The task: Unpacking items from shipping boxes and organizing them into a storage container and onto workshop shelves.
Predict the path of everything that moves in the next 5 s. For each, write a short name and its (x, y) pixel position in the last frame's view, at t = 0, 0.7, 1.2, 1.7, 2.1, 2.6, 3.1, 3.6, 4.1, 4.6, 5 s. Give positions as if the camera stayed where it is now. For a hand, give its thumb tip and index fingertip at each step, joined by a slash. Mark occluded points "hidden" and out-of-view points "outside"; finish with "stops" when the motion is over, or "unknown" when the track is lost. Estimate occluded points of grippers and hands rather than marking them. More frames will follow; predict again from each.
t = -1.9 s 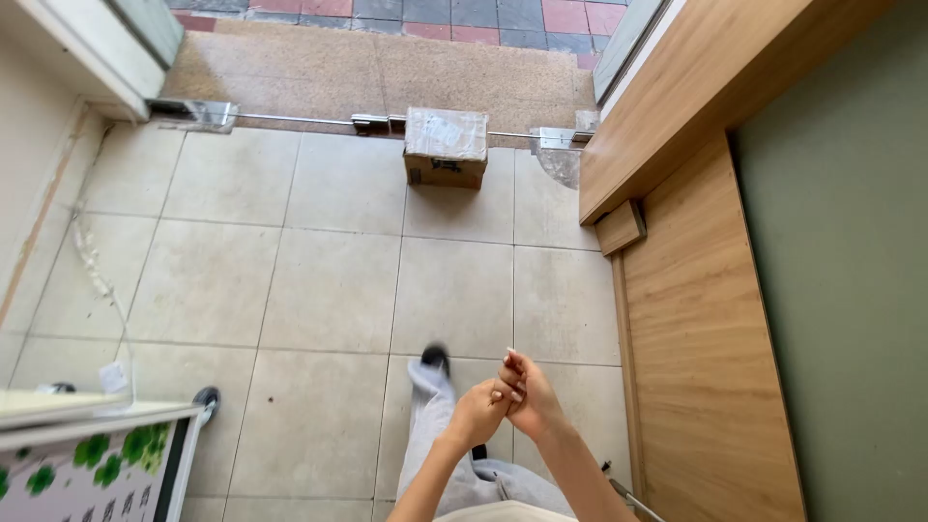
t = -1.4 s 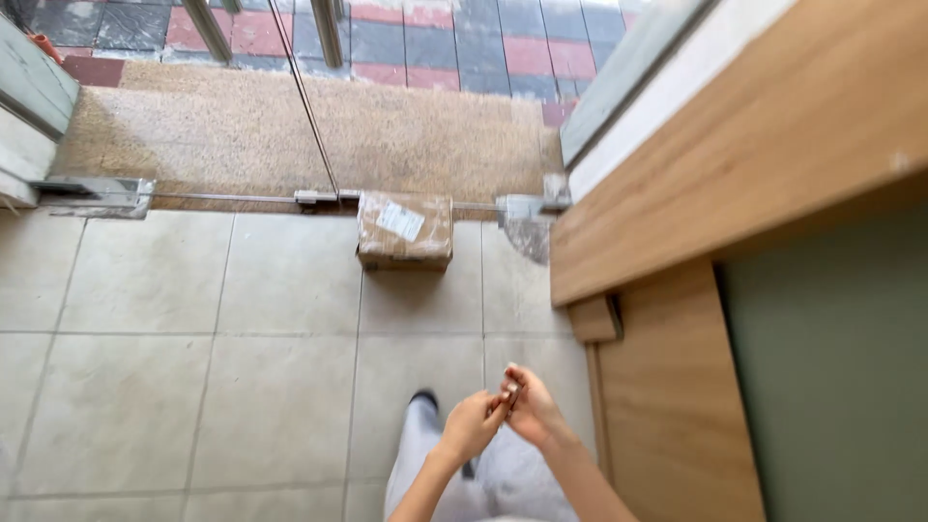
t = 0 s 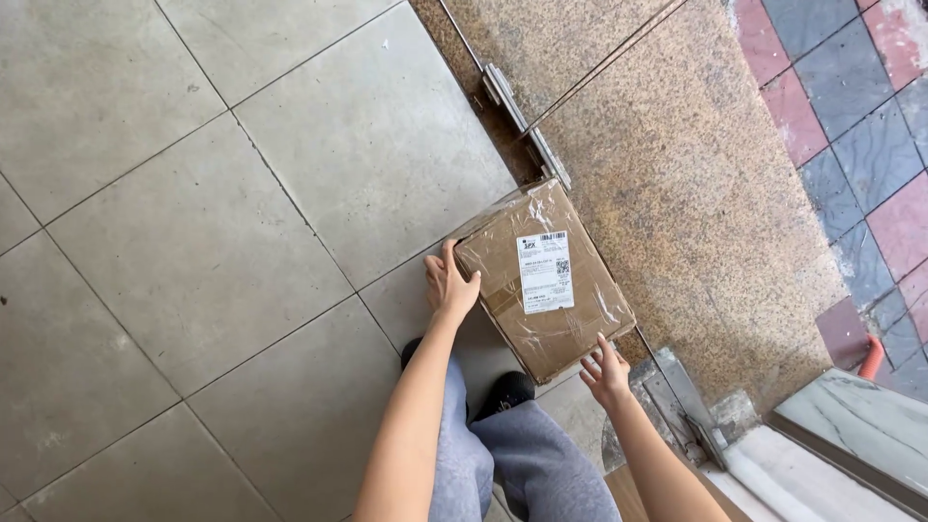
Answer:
taped cardboard shipping box: (544, 281) (475, 304) (397, 356) (244, 390) (206, 378) (220, 360) (190, 389) outside outside outside hidden
left hand: (479, 277)/(454, 244) (454, 339)/(439, 345) (360, 441)/(364, 438) (284, 443)/(288, 434) (246, 453)/(246, 447) (256, 441)/(248, 458) (214, 487)/(223, 482) outside outside outside outside
right hand: (599, 338)/(604, 346) (604, 299)/(585, 318) (526, 277)/(545, 279) unknown

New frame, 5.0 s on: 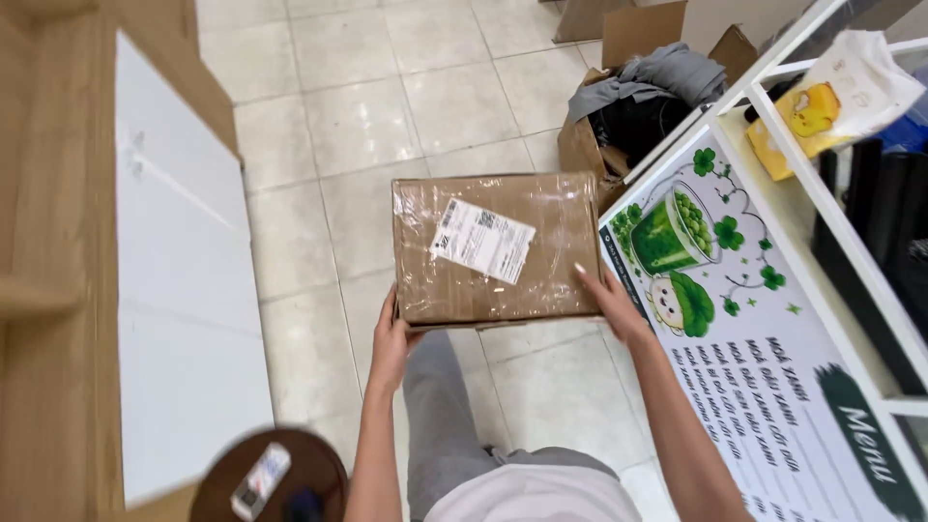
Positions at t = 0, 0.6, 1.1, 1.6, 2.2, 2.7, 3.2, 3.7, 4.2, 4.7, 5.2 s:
taped cardboard shipping box: (497, 249) (497, 84) outside outside outside outside outside outside outside outside outside
left hand: (403, 317)/(395, 284) (401, 117)/(401, 99) outside outside outside outside outside outside outside outside outside
right hand: (584, 272)/(593, 260) (568, 115)/(579, 117) outside outside outside outside outside outside outside outside outside

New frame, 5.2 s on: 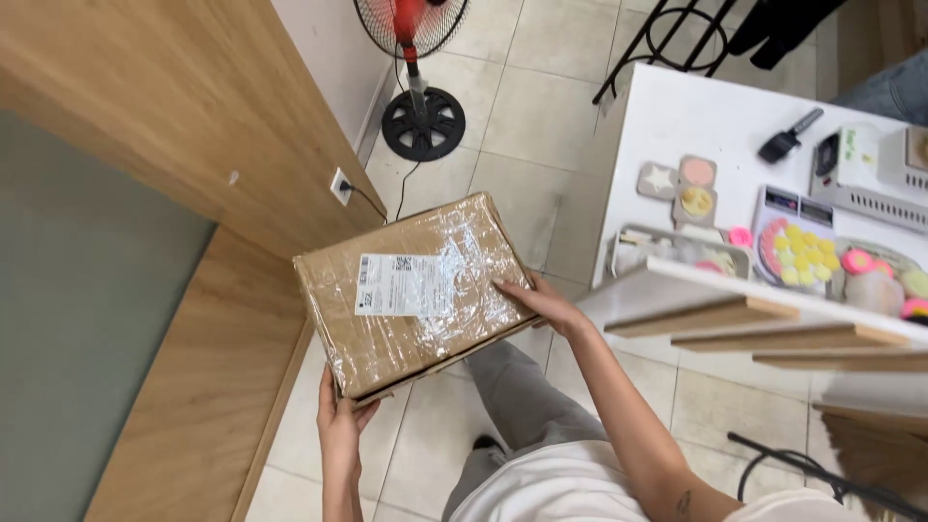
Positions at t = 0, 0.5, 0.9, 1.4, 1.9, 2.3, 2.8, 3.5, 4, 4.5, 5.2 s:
taped cardboard shipping box: (416, 296) (498, 81) outside outside outside outside outside outside outside outside outside
left hand: (348, 393)/(333, 366) (417, 118)/(410, 100) outside outside outside outside outside outside outside outside outside
right hand: (502, 283)/(514, 275) (572, 62)/(583, 75) outside outside outside outside outside outside outside outside outside

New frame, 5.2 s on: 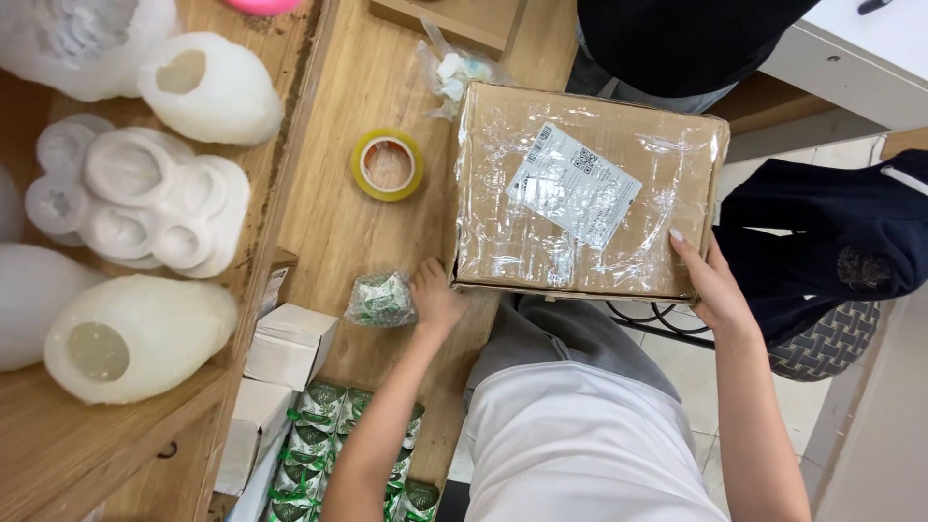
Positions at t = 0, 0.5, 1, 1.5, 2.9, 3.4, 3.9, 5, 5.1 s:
taped cardboard shipping box: (587, 191) (585, 192) (585, 192) (580, 205) (482, 195) (438, 168) (442, 175) stops
small gift packet with green ribbon: (381, 299) (381, 299) (381, 299) (381, 299) (381, 299) (381, 299) (381, 308) (389, 324) (378, 336)
clear bubble wrap pouch: (380, 299) (380, 299) (380, 299) (380, 299) (380, 299) (380, 299) (381, 305) (384, 318) (373, 330)
small teal scissors: hidden hidden hidden (445, 303) (453, 320) stops
left hand: (468, 289)/(437, 260) (461, 296)/(432, 273) (467, 284)/(429, 253) (453, 306)/(431, 295) (305, 227)/(302, 226) (426, 329)/(367, 297) (417, 331)/(376, 326) (398, 349)/(374, 343) (393, 350)/(371, 356)
right hand: (678, 236)/(688, 220) (674, 237)/(680, 221) (677, 237)/(688, 219) (672, 243)/(683, 219) (564, 273)/(592, 228) (551, 251)/(573, 200) (533, 351)/(519, 339) (398, 314)/(391, 304) (397, 336)/(391, 325)

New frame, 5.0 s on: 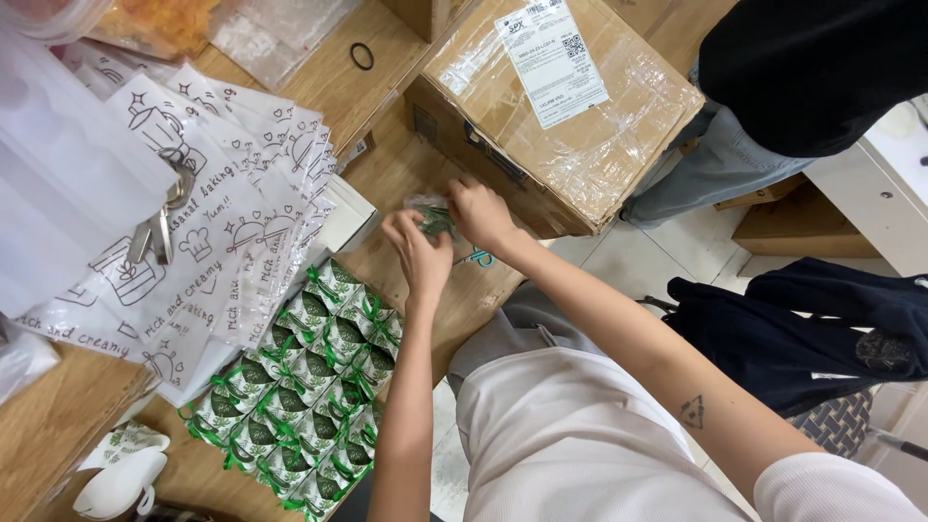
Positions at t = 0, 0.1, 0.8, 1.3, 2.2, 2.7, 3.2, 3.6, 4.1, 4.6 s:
small gift packet with green ribbon: (432, 222) (429, 214) (617, 120) (638, 99) (559, 353) (460, 464) (442, 416) (411, 404) stops
clear bubble wrap pouch: (431, 215) (428, 207) (616, 118) (631, 103) (551, 347) (457, 456) (438, 471) (456, 501) (466, 494) (477, 473)
left hand: (439, 236)/(423, 217) (446, 219)/(428, 210) (596, 137)/(618, 62) (659, 104)/(637, 54) (512, 365)/(532, 333) (433, 496)/(439, 461) outside outside outside (454, 521)/(466, 521)
right hand: (453, 205)/(452, 193) (458, 203)/(457, 192) (670, 101)/(652, 69) (667, 78)/(675, 57) (591, 362)/(583, 357) (470, 469)/(485, 465) (463, 418)/(477, 420) (413, 400)/(424, 396) (408, 399)/(426, 397) (444, 398)/(454, 390)

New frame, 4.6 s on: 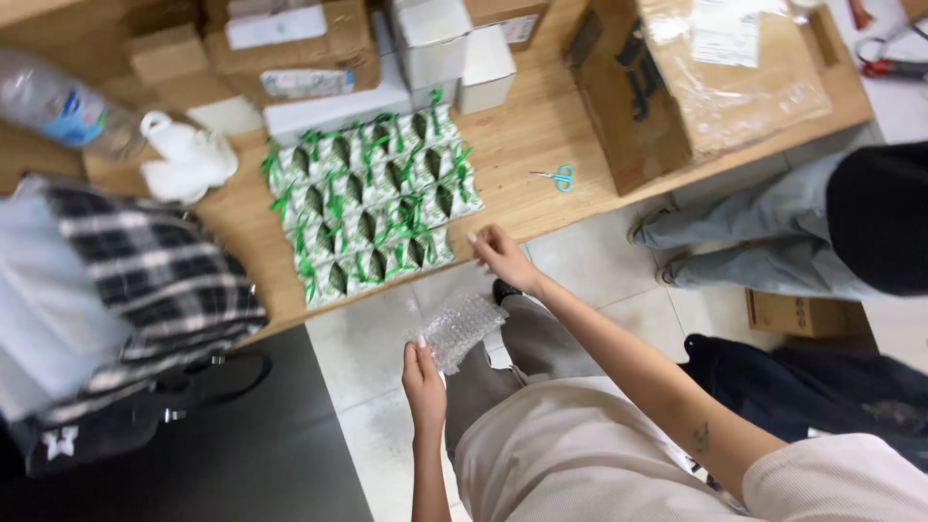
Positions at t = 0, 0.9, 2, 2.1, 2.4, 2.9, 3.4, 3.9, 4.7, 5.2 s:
clear bubble wrap pouch: (458, 329) (630, 171) (770, 128) (761, 121) (730, 96) (723, 60) (708, 90) (725, 75) outside outside
small white carton: (484, 68) (484, 68) (484, 68) (484, 68) (484, 68) (484, 68) (477, 68) (546, 67) outside outside
left hand: (423, 344)/(430, 356) (599, 199)/(604, 204) (721, 124)/(735, 124) (710, 121)/(723, 121) (727, 106)/(704, 94) (715, 92)/(713, 47) (517, 77)/(450, 100) (564, 88)/(508, 73) (730, 37)/outside (738, 63)/outside
right hand: (474, 237)/(480, 248) (672, 202)/(643, 187) (814, 120)/(801, 112) (814, 112)/(798, 105) (756, 94)/(754, 69) (715, 72)/(724, 47) (709, 86)/(701, 60) (722, 78)/(705, 68) outside outside

